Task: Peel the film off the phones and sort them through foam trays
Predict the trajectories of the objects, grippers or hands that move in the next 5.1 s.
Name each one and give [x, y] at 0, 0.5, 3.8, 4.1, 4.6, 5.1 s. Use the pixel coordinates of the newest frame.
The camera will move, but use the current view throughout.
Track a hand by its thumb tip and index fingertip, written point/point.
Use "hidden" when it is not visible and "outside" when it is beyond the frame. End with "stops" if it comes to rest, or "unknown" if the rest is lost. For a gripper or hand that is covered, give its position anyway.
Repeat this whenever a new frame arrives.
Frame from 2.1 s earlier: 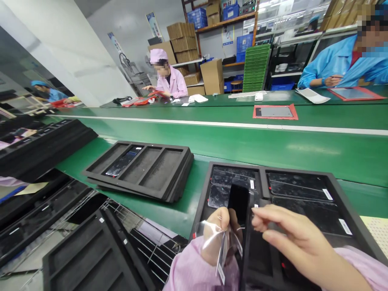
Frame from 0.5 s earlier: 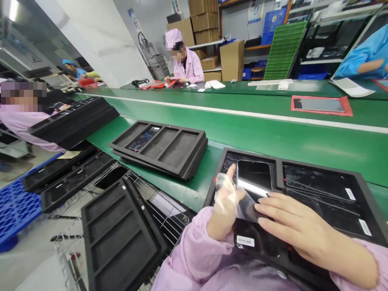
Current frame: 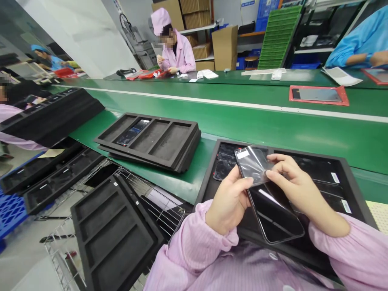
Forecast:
dark smartphone with gold camera rings: [269, 196] [259, 211] [250, 187] [250, 187] [250, 187] [255, 182]
dark smartphone with silver camera rings: [226, 160] [226, 160] [252, 161] [247, 163] stops
dark smartphone with gold camera rings: [315, 171] [315, 171] [315, 171] [299, 174] [306, 173] [309, 174]
left hand: [257, 179]/[256, 163] [245, 185]/[252, 175] [249, 163]/[249, 158] [249, 163]/[245, 157] [251, 177]/[248, 168] [247, 183]/[249, 185]
right hand: [266, 171]/[273, 182] [259, 181]/[257, 176] [338, 182]/[333, 179] [292, 172]/[293, 165] [304, 183]/[303, 183] [323, 199]/[315, 201]

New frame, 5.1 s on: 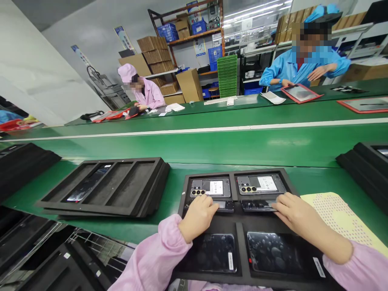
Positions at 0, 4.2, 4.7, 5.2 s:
dark smartphone with blue camera rings: [261, 206] [273, 213] stops
left hand: [213, 209]/[217, 209] [195, 239]/[199, 242] [196, 239]/[202, 240] [213, 238]/[216, 230]

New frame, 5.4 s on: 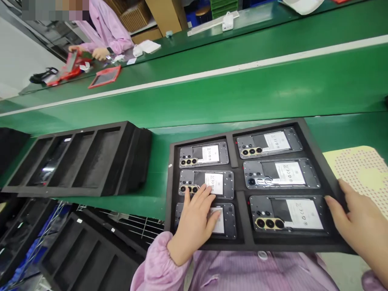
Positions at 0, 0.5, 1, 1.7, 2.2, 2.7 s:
left hand: [216, 211]/[218, 200] [260, 251]/[261, 246] [283, 262]/[278, 244] [284, 223]/[268, 203] [281, 212]/[271, 196] [259, 165]/[256, 156]
right hand: [327, 193]/[333, 180] [337, 195]/[335, 180] [337, 196]/[333, 179] [336, 192]/[339, 168] [330, 197]/[344, 171] [340, 194]/[337, 176]

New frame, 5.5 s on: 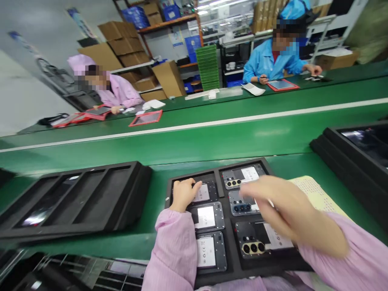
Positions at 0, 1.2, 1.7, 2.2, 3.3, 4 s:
stack of dark smartphones: hidden hidden hidden hidden [255, 208] [241, 213]
left hand: [198, 181]/[195, 185] [200, 220]/[200, 222] [192, 220]/[189, 214] [194, 228]/[189, 227] [259, 205]/[248, 198] [231, 241]/[218, 193]

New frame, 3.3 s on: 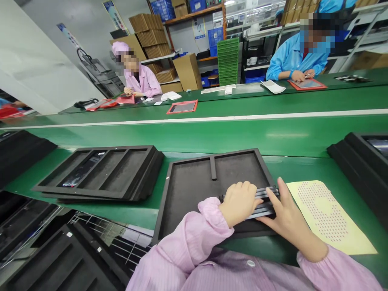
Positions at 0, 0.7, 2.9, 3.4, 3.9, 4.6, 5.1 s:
stack of dark smartphones: [258, 203] [244, 206] [252, 240] [252, 240] [245, 218] [238, 198] [236, 201]
left hand: [263, 201]/[253, 193] [230, 230]/[223, 185] unknown
right hand: [259, 206]/[264, 188] [264, 214]/[251, 189] [252, 229]/[257, 201] [250, 242]/[254, 208] unknown

